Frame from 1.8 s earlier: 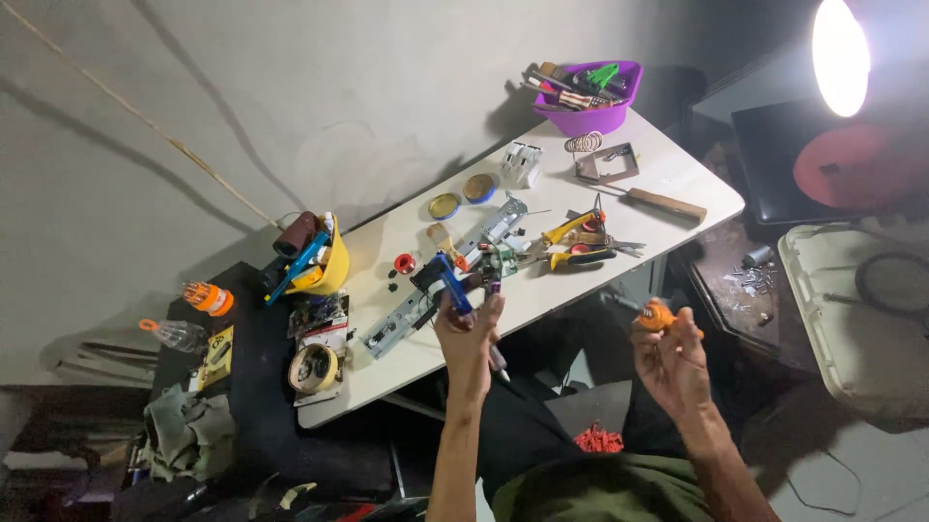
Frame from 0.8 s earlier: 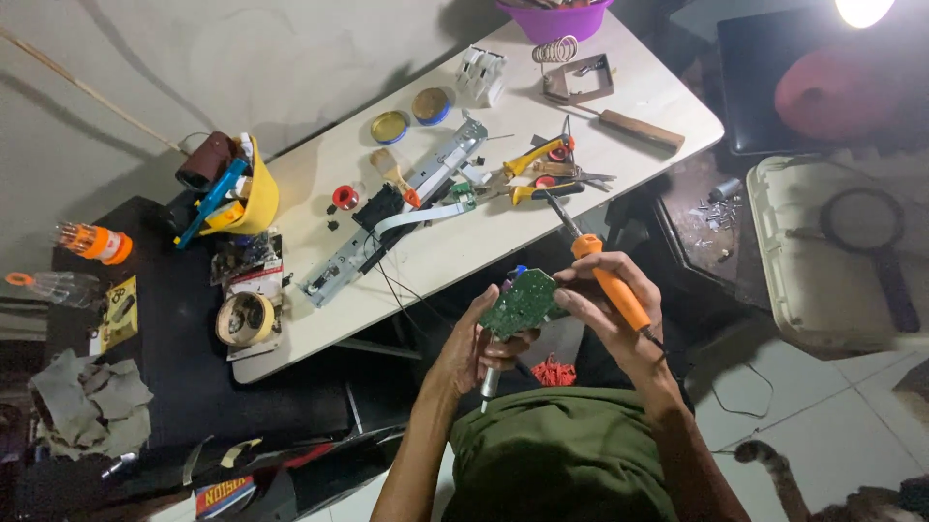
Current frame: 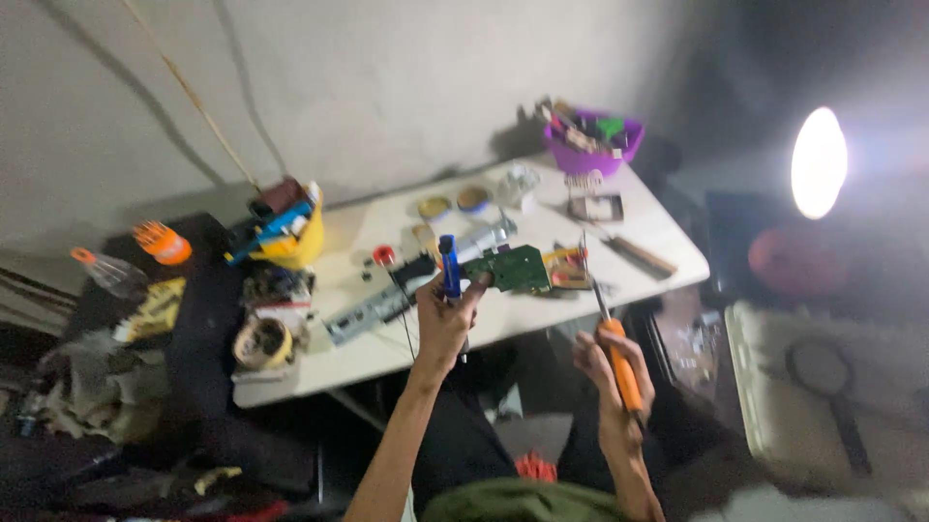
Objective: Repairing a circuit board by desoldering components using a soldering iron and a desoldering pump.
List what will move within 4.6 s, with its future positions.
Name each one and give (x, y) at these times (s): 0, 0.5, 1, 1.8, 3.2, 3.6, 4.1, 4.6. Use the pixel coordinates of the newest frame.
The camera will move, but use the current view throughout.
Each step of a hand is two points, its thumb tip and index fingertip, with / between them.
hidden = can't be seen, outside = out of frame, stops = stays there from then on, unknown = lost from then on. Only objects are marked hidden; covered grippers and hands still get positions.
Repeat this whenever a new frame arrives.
orange soldering iron: (613, 336) (618, 336) (618, 330) (603, 342) (604, 363) (578, 375) (573, 374) (568, 374)
green circuit board: (511, 270) (486, 163) (521, 249) (533, 370) (510, 339) stops
blue desoldering pump: (451, 283) (420, 175) (461, 237) (522, 412) (454, 351) stops
left hand: (487, 275)/(474, 295) (463, 172)/(454, 189) (499, 242)/(467, 267) (530, 390)/(535, 402) (486, 341)/(481, 335) (482, 350)/(474, 339) stops
right hand: (593, 353)/(601, 336) (605, 344)/(604, 333) (600, 348)/(605, 335) (569, 370)/(585, 347) (616, 370)/(604, 342) (583, 381)/(587, 367) (577, 382)/(578, 371) (576, 387)/(575, 374)

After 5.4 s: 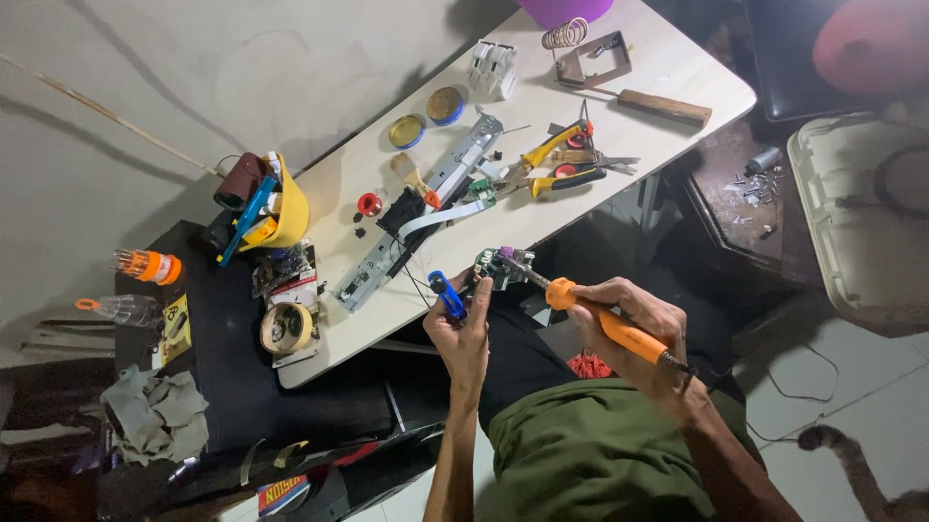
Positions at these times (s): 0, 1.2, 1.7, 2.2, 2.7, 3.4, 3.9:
orange soldering iron: (570, 299) (560, 294) (547, 301) (570, 269) (583, 267) (576, 269) (575, 267)
green circuit board: (504, 268) (490, 271) (482, 273) (482, 251) (530, 241) (530, 215) (532, 214)
blue desoldering pump: (451, 302) (442, 298) (430, 295) (448, 295) (523, 298) (525, 264) (528, 263)
left hand: (491, 282)/(479, 272) (479, 285)/(463, 274) (466, 289)/(452, 277) (477, 275)/(464, 268) (544, 269)/(538, 252) (533, 245)/(546, 226) (528, 247)/(546, 227)
right hand: (578, 307)/(574, 293) (561, 308)/(558, 284) (562, 324)/(541, 307) (591, 268)/(574, 259) (601, 258)/(581, 262) (588, 259)/(571, 264) (583, 256)/(574, 267)

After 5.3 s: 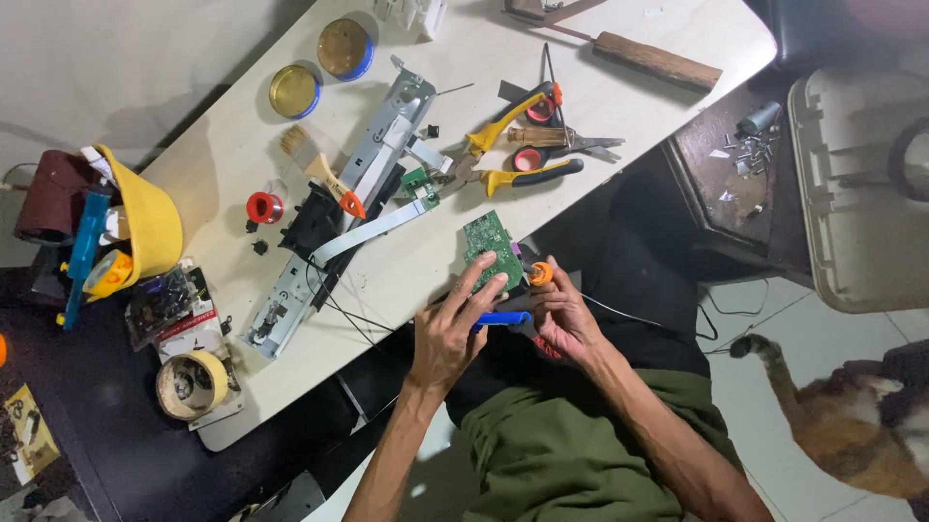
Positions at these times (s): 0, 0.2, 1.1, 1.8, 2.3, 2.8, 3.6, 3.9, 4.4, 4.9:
orange soldering iron: (540, 274) (540, 271) (549, 263) (582, 262) (572, 298) (565, 294) stops
green circuit board: (492, 251) (492, 249) (488, 238) (464, 239) (473, 250) (476, 251) (476, 254) stops
blue desoldering pump: (488, 319) (485, 319) (485, 295) (430, 301) (421, 297) (425, 300) (424, 299) (425, 297) (425, 298) (416, 299)
left hand: (493, 292)/(513, 272) (498, 291)/(508, 274) (497, 282)/(502, 245) (450, 273)/(432, 266) (453, 279)/(439, 272) (459, 278)/(438, 271) (460, 282)/(442, 272) (461, 280)/(446, 272) (461, 281)/(443, 273) (449, 282)/(437, 275)
right hand: (556, 263)/(537, 271) (554, 260)/(532, 267) (567, 250)/(548, 261) (616, 258)/(589, 247) (576, 312)/(576, 287) (569, 306)/(567, 286) (568, 307)/(569, 288) (572, 305)/(573, 284) (570, 305)/(571, 287) (567, 310)/(568, 291)

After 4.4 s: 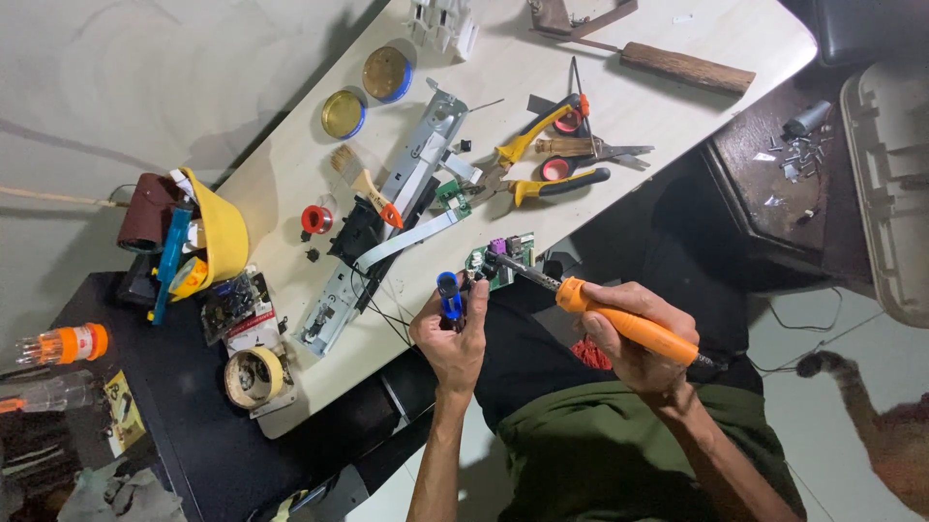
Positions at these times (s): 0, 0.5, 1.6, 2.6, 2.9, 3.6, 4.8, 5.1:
orange soldering iron: (581, 300) (580, 302) (579, 306) (592, 287) (595, 285) (573, 274) stops
green circuit board: (501, 261) (500, 264) (502, 264) (491, 263) (519, 261) (523, 251) stops
blue desoldering pump: (451, 302) (444, 302) (449, 301) (464, 320) (517, 333) (522, 319) stops
left hand: (486, 285)/(469, 278) (475, 287)/(464, 280) (485, 288)/(469, 279) (492, 295)/(473, 286) (517, 317)/(516, 287) (533, 306)/(539, 265) (517, 290)/(534, 268) (519, 290)/(532, 268)
right hand: (589, 310)/(589, 291) (586, 314)/(587, 296) (578, 318)/(585, 302) (607, 285)/(596, 271) (615, 274)/(599, 287) (586, 258)/(566, 271) (590, 271)/(565, 275) (595, 273)/(573, 272)

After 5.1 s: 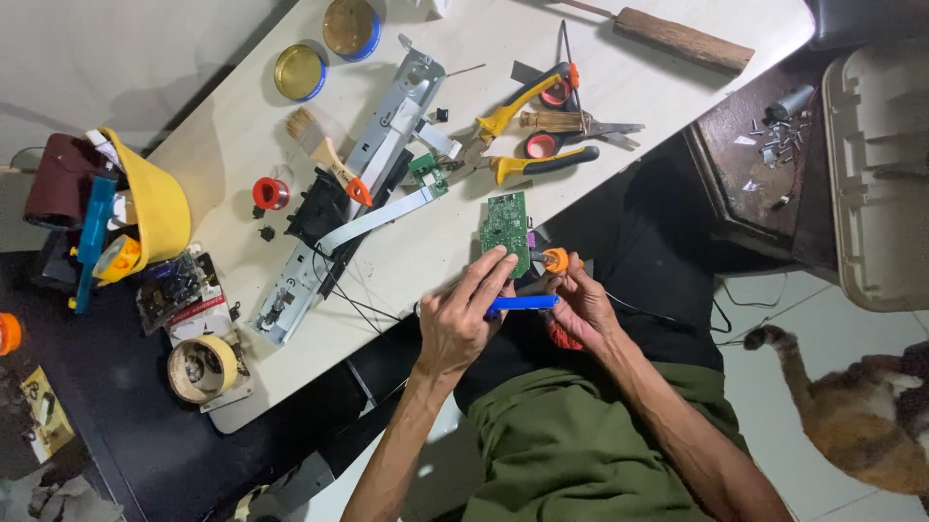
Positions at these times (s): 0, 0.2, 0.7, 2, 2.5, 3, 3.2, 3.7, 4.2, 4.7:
orange soldering iron: (555, 261) (553, 264) (551, 262) (574, 269) (568, 288) (560, 299) (554, 307) (580, 274) (610, 277) (569, 297)
green circuit board: (505, 233) (505, 234) (502, 233) (478, 236) (478, 244) (478, 245) (479, 245) (484, 232) (456, 241) (471, 238)
blue desoldering pump: (505, 303) (504, 303) (500, 303) (419, 282) (416, 273) (416, 271) (419, 274) (466, 300) (405, 287) (421, 286)
left hand: (505, 277)/(521, 255) (503, 278)/(521, 255) (497, 275)/(515, 250) (452, 258)/(449, 254) (455, 253)/(446, 255) (455, 254)/(449, 256) (455, 254)/(448, 258) (483, 270)/(480, 263) (436, 261)/(428, 263) (448, 258)/(443, 263)
right hand: (574, 255)/(552, 254) (573, 256)/(549, 258) (568, 255)/(560, 259) (604, 275)/(603, 266) (569, 305)/(588, 293) (557, 323)/(574, 310) (558, 325)/(568, 327) (606, 276)/(604, 277) (622, 284)/(632, 282) (572, 318)/(587, 305)

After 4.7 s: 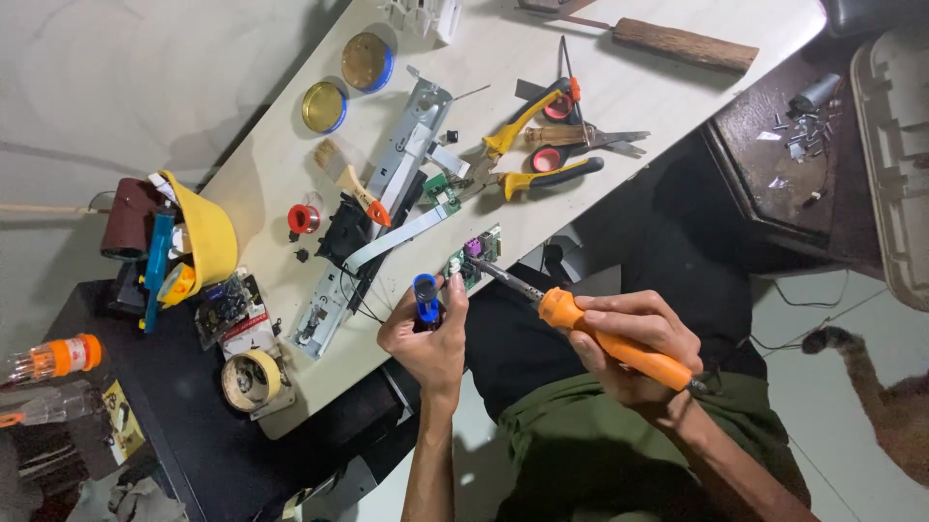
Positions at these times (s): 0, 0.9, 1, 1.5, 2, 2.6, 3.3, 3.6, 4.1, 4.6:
orange soldering iron: (568, 312) (564, 307) (564, 307) (586, 291) (590, 272) (572, 270) stops
green circuit board: (473, 257) (476, 259) (476, 259) (483, 255) (510, 262) (518, 275) (508, 271) (505, 272) (505, 277) (497, 246)
blue desoldering pump: (427, 304) (428, 304) (428, 303) (446, 314) (508, 336) (522, 346) (506, 332) (502, 333) (496, 344) (396, 324)
left hand: (451, 276)/(448, 281) (455, 275)/(449, 279) (453, 277)/(449, 280) (469, 282)/(465, 285) (519, 297)/(515, 293) (526, 313)/(530, 304) (522, 307)/(517, 294) (521, 310)/(514, 293) (522, 322)/(508, 299) (400, 320)/(375, 279)
right hand: (571, 332)/(585, 320) (567, 328)/(582, 310) (568, 327)/(583, 308) (609, 301)/(614, 292) (618, 272)/(604, 265) (593, 261)/(583, 266) stops

